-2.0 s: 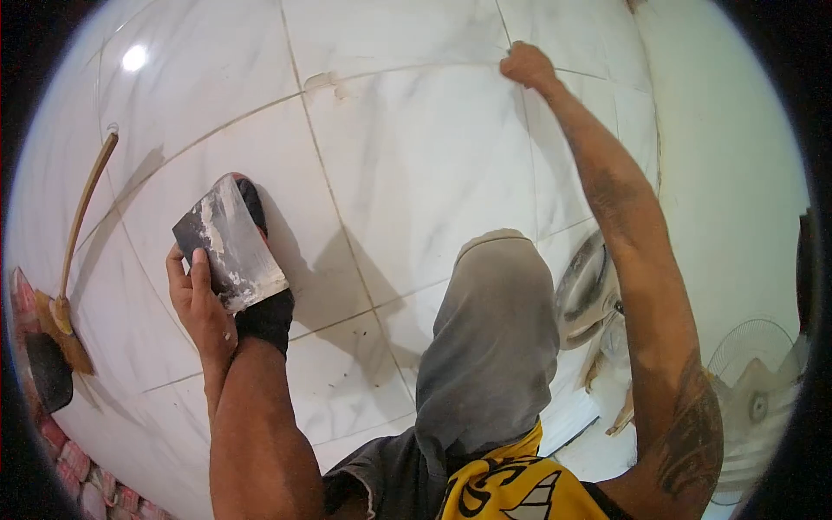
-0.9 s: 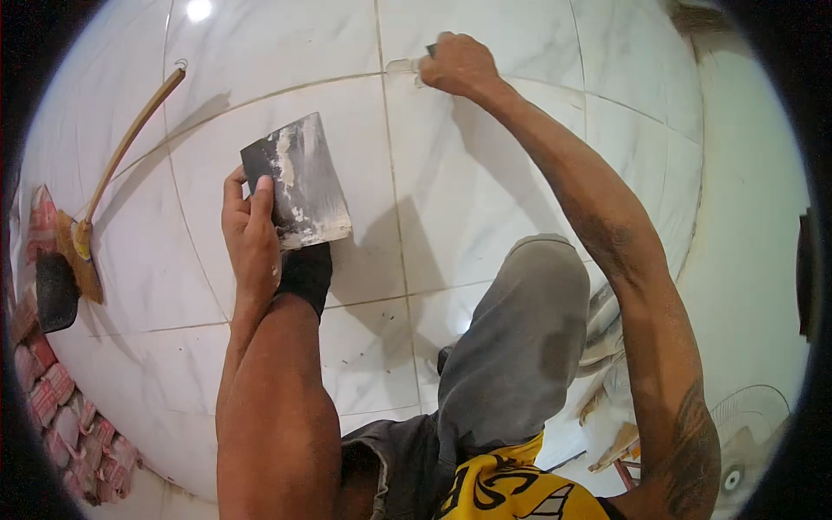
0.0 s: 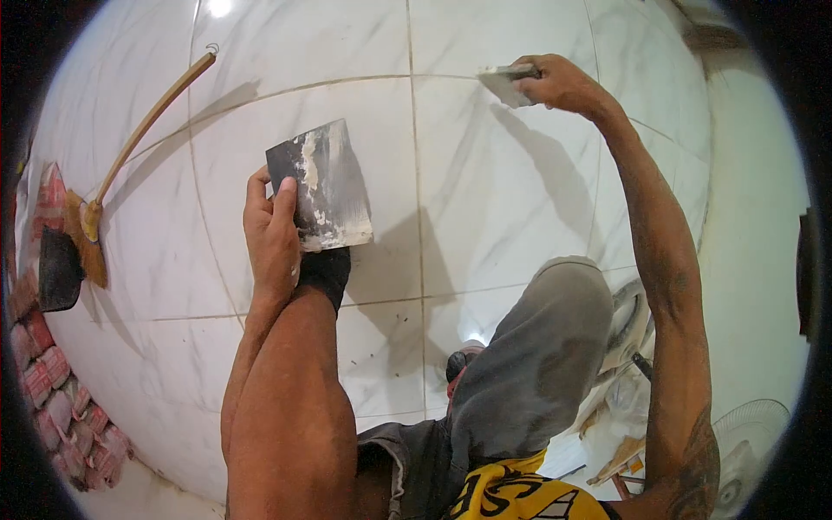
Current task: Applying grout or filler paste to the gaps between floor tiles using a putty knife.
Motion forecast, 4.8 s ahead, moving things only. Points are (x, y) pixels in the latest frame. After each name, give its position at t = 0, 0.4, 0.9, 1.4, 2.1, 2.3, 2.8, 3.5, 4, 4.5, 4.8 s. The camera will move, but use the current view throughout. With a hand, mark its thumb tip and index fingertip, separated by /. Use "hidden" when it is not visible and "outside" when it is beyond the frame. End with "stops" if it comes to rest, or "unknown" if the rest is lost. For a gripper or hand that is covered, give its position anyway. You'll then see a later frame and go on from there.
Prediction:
wide metal scraper blade: (320, 186) (365, 170) (337, 145) (287, 192) (254, 212) (257, 188) (222, 198) (233, 185) (237, 190) (262, 138) (345, 148)
small rubber grout spreader: (506, 82) (503, 92) (396, 166) (538, 84) (547, 78) (510, 65) (366, 125) (451, 50) (428, 74) (588, 106) (554, 155)
left hand: (291, 178)/(292, 166) (356, 153)/(355, 152) (328, 152)/(327, 135) (262, 189)/(259, 165) (235, 211)/(232, 189) (237, 185)/(234, 165) (205, 199)/(206, 181) (213, 192)/(215, 172) (219, 196)/(218, 182) (245, 141)/(243, 132) (329, 144)/(322, 132)
right hand: (526, 89)/(517, 80) (532, 92)/(515, 86) (452, 182)/(412, 168) (538, 86)/(543, 82) (547, 74)/(555, 77) (506, 71)/(519, 71) (385, 115)/(377, 104) (464, 56)/(463, 45) (438, 74)/(441, 64) (604, 94)/(592, 99) (574, 150)/(559, 147)

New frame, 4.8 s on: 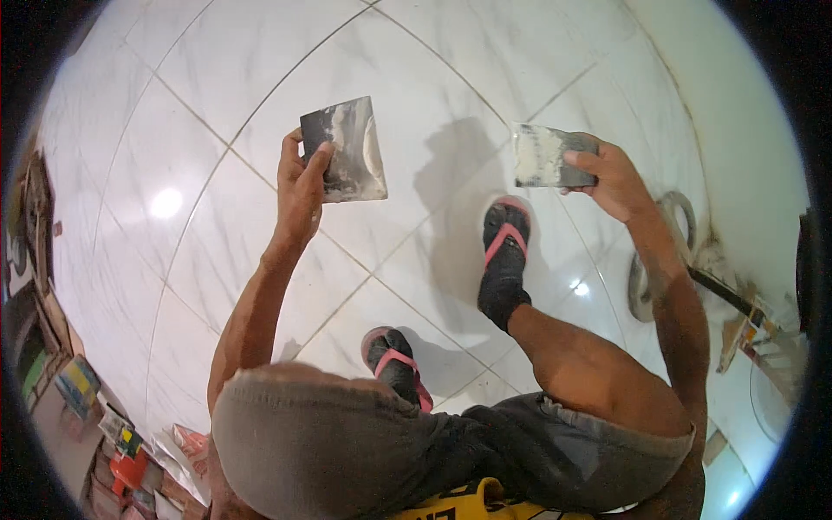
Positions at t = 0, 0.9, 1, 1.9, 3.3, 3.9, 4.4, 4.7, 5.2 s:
wide metal scraper blade: (345, 149) (434, 87) (449, 95) (356, 162) (304, 167) (307, 164) (307, 168) stops
small rubber grout spreader: (553, 156) (453, 144) (458, 145) (543, 137) (604, 143) (579, 116) (556, 95) (572, 78) (515, 54)
left hand: (328, 146)/(321, 134) (392, 129)/(400, 88) (403, 138)/(420, 96) (345, 172)/(327, 153) (286, 166)/(287, 171) stops
right hand: (572, 151)/(557, 148) (484, 138)/(458, 133) (490, 141)/(465, 135) (581, 141)/(557, 128) (600, 143)/(615, 145) (565, 96)/(578, 90) (565, 99)/(582, 100) (572, 85)/(583, 81) (521, 61)/(533, 51)

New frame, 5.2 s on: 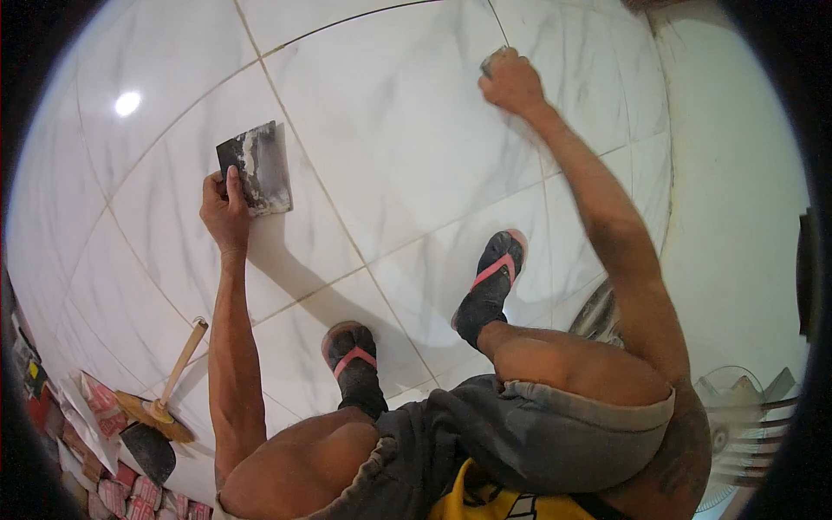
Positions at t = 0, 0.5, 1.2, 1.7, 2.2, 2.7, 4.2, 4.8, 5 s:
wide metal scraper blade: (254, 169) (255, 172) (258, 171) (269, 159) (259, 171) (254, 167) (286, 161) (429, 128) (432, 135)
small rubber grout spreader: (491, 62) (507, 27) outside outside outside (507, 32) (569, 145) (473, 181) (474, 193)
left hand: (235, 166)/(234, 175) (238, 162)/(238, 172) (237, 168)/(236, 178) (248, 154)/(246, 162) (240, 166)/(238, 174) (234, 166)/(232, 174) (281, 165)/(277, 168) (423, 143)/(427, 136) (424, 149)/(423, 138)
right hand: (497, 71)/(509, 62) (506, 27)/(519, 27) (480, 2)/(489, 2) outside outside (532, 43)/(519, 32) (593, 149)/(573, 132) (509, 222)/(505, 188) (503, 225)/(497, 202)

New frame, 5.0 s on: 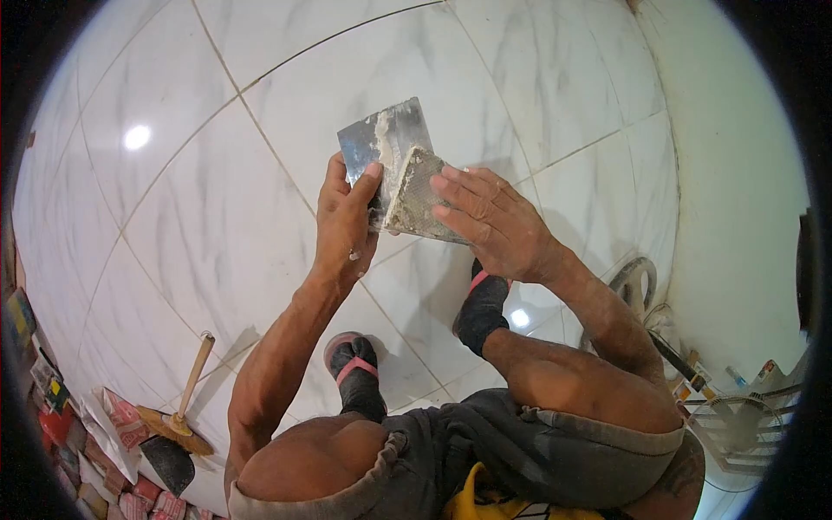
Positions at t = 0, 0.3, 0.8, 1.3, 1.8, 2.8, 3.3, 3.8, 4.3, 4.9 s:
wide metal scraper blade: (385, 148) (376, 166) (324, 168) (334, 174) (344, 178) (347, 191) (347, 185) (373, 183) (364, 180) (344, 175)
small rubber grout spreader: (428, 198) (435, 174) (481, 29) (542, 161) (525, 164) (480, 82) (548, 183) (486, 163) (442, 205) (488, 191)
left hand: (377, 163)/(379, 152) (369, 169)/(366, 155) (302, 173)/(304, 152) (312, 175)/(314, 157) (323, 177)/(324, 162) (332, 191)/(336, 178) (331, 188)/(334, 176) (355, 182)/(359, 171) (351, 179)/(358, 168) (325, 174)/(324, 154)
right hand: (468, 225)/(445, 203) (485, 206)/(458, 188) (506, 43)/(489, 26) (559, 179)/(544, 153) (544, 162)/(527, 155) (517, 95)/(486, 75) (569, 198)/(550, 176) (516, 196)/(501, 155) (491, 232)/(450, 213) (536, 204)/(503, 179)

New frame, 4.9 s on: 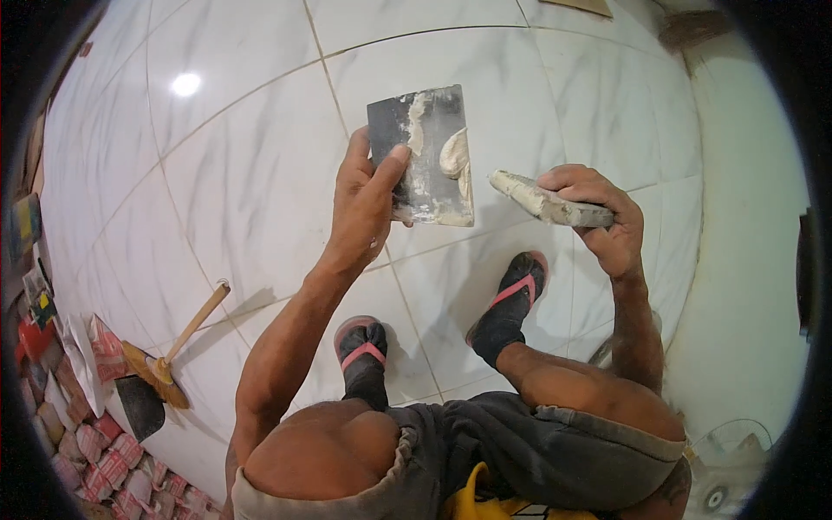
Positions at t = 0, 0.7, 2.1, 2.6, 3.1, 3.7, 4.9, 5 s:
wide metal scraper blade: (421, 155) (429, 162) (475, 146) (447, 150) (348, 152) (315, 158) stops
small rubber grout spreader: (549, 201) (523, 207) (496, 189) (519, 159) (548, 114) (525, 32) (542, 24) (513, 13)
left hand: (406, 147)/(405, 131) (421, 152)/(415, 133) (434, 177)/(452, 146) (407, 188)/(431, 153) (337, 153)/(332, 143) (304, 159)/(294, 158) stops
right hand: (585, 223)/(566, 192) (571, 228)/(534, 200) (538, 186)/(507, 173) (573, 160)/(535, 144) (580, 123)/(558, 107) (548, 50)/(535, 32) (541, 26)/(552, 25) (513, 23)/(525, 21)

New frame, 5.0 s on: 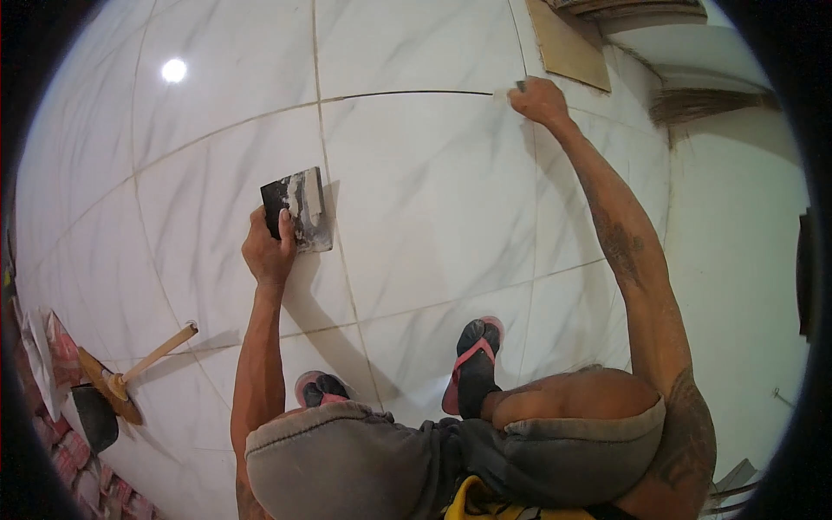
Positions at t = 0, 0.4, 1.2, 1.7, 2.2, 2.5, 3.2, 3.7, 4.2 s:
wide metal scraper blade: (298, 211) (299, 211) (300, 212) (304, 210) (303, 212) (304, 217) (315, 205) (310, 210) (316, 205)
small rubber grout spreader: (519, 87) (497, 85) (453, 72) (508, 89) (426, 64) (440, 114) (386, 77) (381, 86) (362, 88)
right hand: (516, 98)/(527, 96) (509, 102)/(506, 86) (459, 78)/(461, 73) (506, 98)/(516, 92) (437, 85)/(435, 75) (458, 118)/(451, 101) (397, 95)/(396, 80) (387, 93)/(401, 87) (376, 104)/(378, 94)

